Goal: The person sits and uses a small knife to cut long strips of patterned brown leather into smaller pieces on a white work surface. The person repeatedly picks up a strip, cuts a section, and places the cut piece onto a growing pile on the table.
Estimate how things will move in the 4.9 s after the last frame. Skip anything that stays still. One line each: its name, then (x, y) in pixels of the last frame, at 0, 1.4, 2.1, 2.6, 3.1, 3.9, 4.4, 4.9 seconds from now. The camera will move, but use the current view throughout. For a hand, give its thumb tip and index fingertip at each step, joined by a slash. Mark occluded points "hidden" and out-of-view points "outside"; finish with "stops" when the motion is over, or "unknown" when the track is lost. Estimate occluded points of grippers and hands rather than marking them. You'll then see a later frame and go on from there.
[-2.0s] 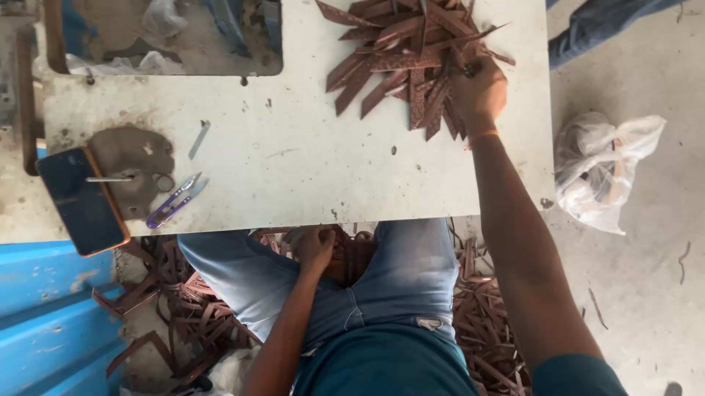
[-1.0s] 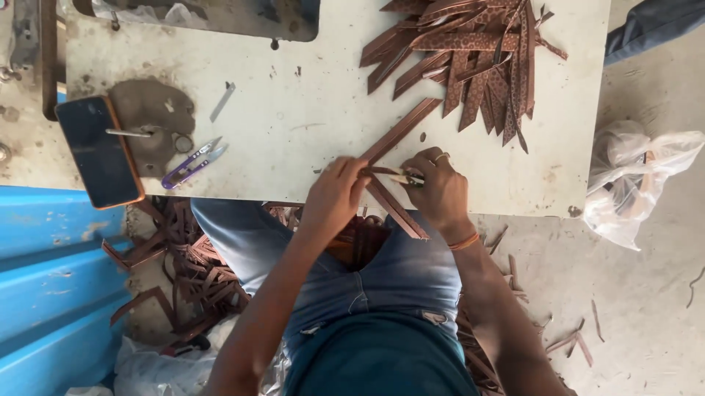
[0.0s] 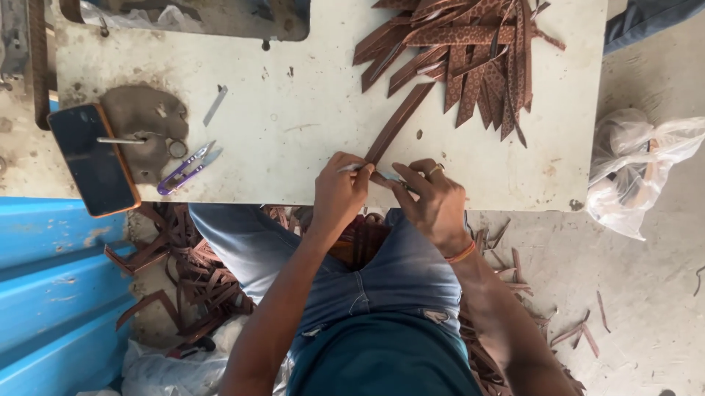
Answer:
dark green thread snips: (397, 180) (383, 171) (383, 170) (384, 171) (401, 176) (384, 173) (391, 174) (379, 172)
left hand: (370, 167)/(368, 170) (371, 169)/(367, 169) (369, 168)/(361, 168) (367, 168)/(364, 169) (371, 170)/(367, 167) (363, 172)/(357, 172) (358, 170)/(353, 174) (356, 170)/(353, 171)
right hand: (391, 182)/(400, 165) (389, 172)/(390, 168) (388, 174)/(390, 168) (392, 172)/(390, 167) (384, 178)/(398, 160) (388, 172)/(388, 165) (393, 175)/(394, 172) (383, 175)/(380, 170)

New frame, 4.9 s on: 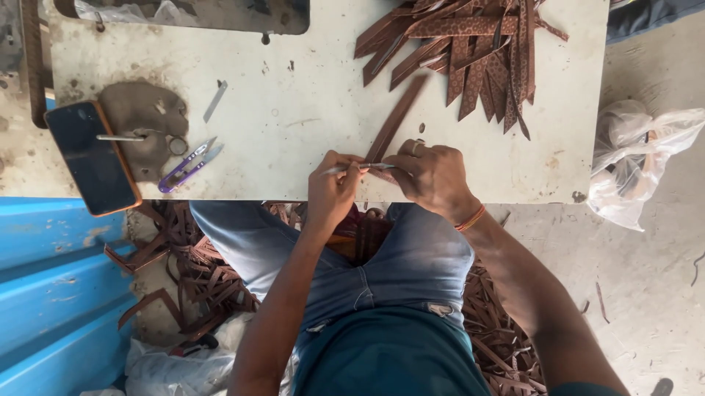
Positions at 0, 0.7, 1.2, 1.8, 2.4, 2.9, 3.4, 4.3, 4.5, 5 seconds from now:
dark green thread snips: (382, 166) (417, 165) (404, 167) (367, 169) (393, 175) (326, 241) (559, 51) (493, 170) (462, 187) (403, 182)
V-shaped brown leather strap: (382, 141) (381, 143) (374, 144) (368, 144) (369, 141) (299, 179) (226, 292) hidden hidden hidden
V-shaped brown leather strap: hidden hidden hidden hidden hidden hidden (527, 52) (409, 197) (390, 162) (355, 147)
left hand: (359, 164)/(356, 165) (358, 169)/(357, 170) (340, 166)/(335, 169) (334, 163)/(332, 165) (236, 151)/(239, 154) (349, 222)/(344, 208) (360, 220)/(353, 217) (407, 191)/(398, 166) (379, 167)/(367, 163) (356, 171)/(352, 169)
right hand: (386, 169)/(383, 164) (393, 164)/(403, 150) (381, 176)/(401, 144) (370, 170)/(372, 165) (393, 182)/(393, 164) (338, 242)/(330, 223) (540, 53)/(544, 45) (493, 141)/(492, 148) (466, 158)/(446, 159) (406, 187)/(403, 164)

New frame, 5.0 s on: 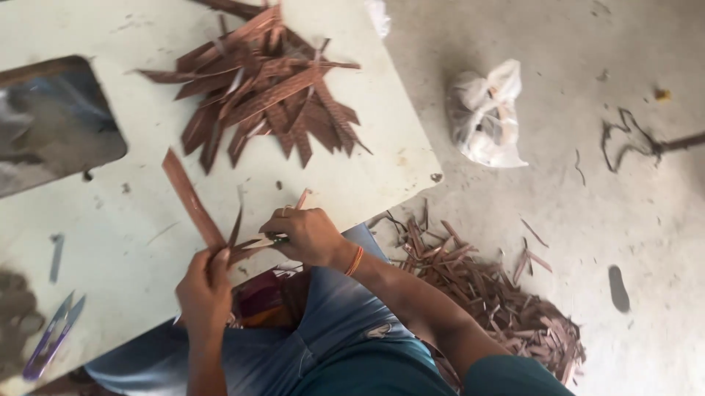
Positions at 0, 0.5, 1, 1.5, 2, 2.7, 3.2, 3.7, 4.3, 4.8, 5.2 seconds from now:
dark green thread snips: (270, 240) (248, 235) (241, 257) (271, 232) (244, 244) (247, 243) (243, 241) (245, 242) (246, 241) stops
V-shaped brown leather strap: (210, 233) (213, 228) (215, 220) (230, 218) (219, 222) (225, 221) (221, 219) (229, 222) stops
left hand: (226, 252)/(225, 250) (220, 256)/(221, 253) (248, 256)/(227, 237) (231, 254)/(227, 247) (226, 248)/(225, 249) (227, 253)/(225, 251) (224, 253)/(222, 252) (233, 254)/(227, 253) (228, 251)/(228, 251) stops
right hand: (276, 243)/(261, 226) (243, 240)/(247, 233) (254, 258)/(241, 234) (263, 247)/(256, 217) (252, 245)/(249, 233) (261, 238)/(248, 234) (252, 241)/(247, 233) (251, 238)/(248, 235) stops

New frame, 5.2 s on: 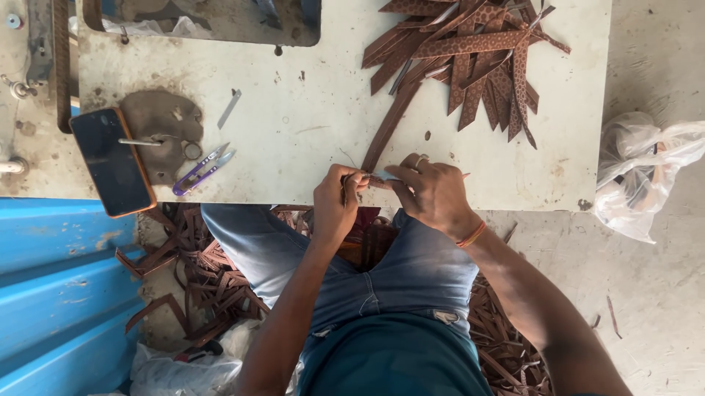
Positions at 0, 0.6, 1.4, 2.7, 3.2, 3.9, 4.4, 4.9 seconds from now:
dark green thread snips: (388, 176) (383, 175) (380, 177) (388, 186) (382, 181) (376, 180) (376, 182) (386, 192)
V-shaped brown leather strap: (376, 148) (375, 150) (373, 153) (373, 156) (374, 153) (371, 153) (371, 157) (364, 164)
left hand: (356, 174)/(356, 176) (359, 177)/(359, 176) (357, 179)/(359, 178) (360, 177)/(357, 179) (360, 180)/(360, 181) (356, 180)/(356, 181) (352, 179)/(352, 179) (324, 184)/(326, 182)
right hand: (388, 181)/(389, 175) (383, 181)/(387, 172) (386, 174)/(383, 172) (385, 191)/(394, 178) (376, 185)/(382, 177) (373, 186)/(377, 179) (377, 186)/(382, 179) (380, 196)/(389, 191)

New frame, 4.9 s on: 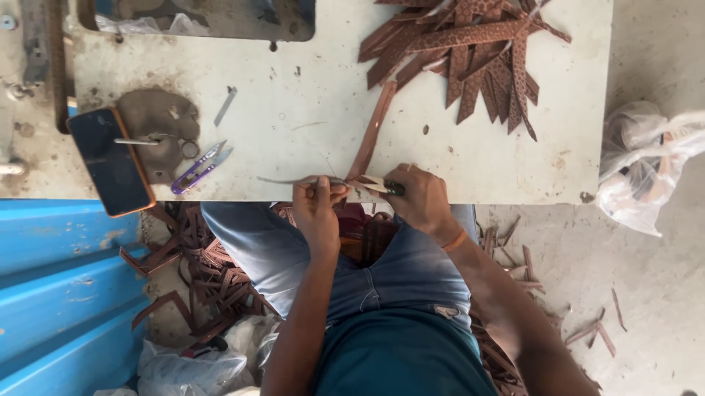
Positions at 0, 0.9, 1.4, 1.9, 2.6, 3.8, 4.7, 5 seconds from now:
dark green thread snips: (386, 187) (345, 190) (550, 89) (427, 179) (412, 155) (400, 175) stops
V-shaped brown leather strap: (362, 160) (217, 312) hidden hidden hidden hidden hidden hidden
V-shaped brown leather strap: hidden hidden (507, 74) (388, 155) (390, 146) stops
left hand: (323, 180)/(325, 178) (346, 218)/(347, 214) (360, 228)/(358, 223) (358, 200)/(362, 195) (380, 193)/(383, 168) (381, 171)/(381, 171) stops
right hand: (379, 192)/(388, 186) (354, 207)/(347, 193) (528, 82)/(539, 78) (418, 172)/(418, 164) (406, 155)/(412, 150) (410, 177)/(407, 167) stops

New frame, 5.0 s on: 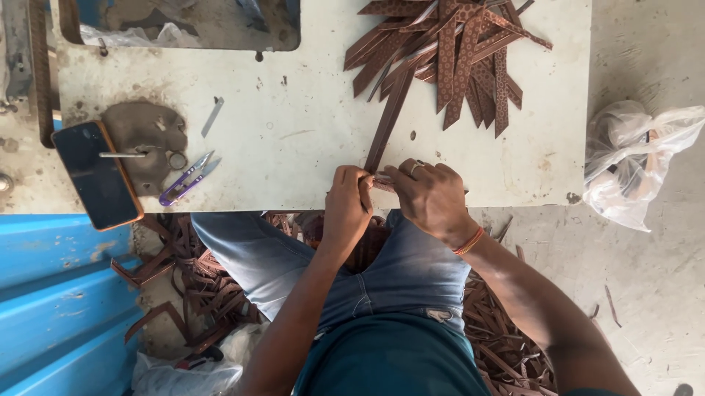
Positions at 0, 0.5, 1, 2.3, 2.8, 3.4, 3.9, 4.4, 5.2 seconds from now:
left hand: (370, 177)/(365, 179) (367, 178)/(365, 179) (365, 177)/(365, 179) (365, 183)/(361, 178) (363, 180)/(358, 182) (358, 180)/(355, 182) (358, 179)/(354, 182) (353, 180)/(352, 184) (351, 181)/(349, 184)
right hand: (398, 181)/(389, 172) (392, 175)/(391, 177) (398, 179)/(389, 175) (399, 185)/(399, 173) (389, 187)/(392, 177) (384, 186)/(385, 181) (383, 180)/(383, 179) (394, 184)/(398, 171) (387, 181)/(391, 176)

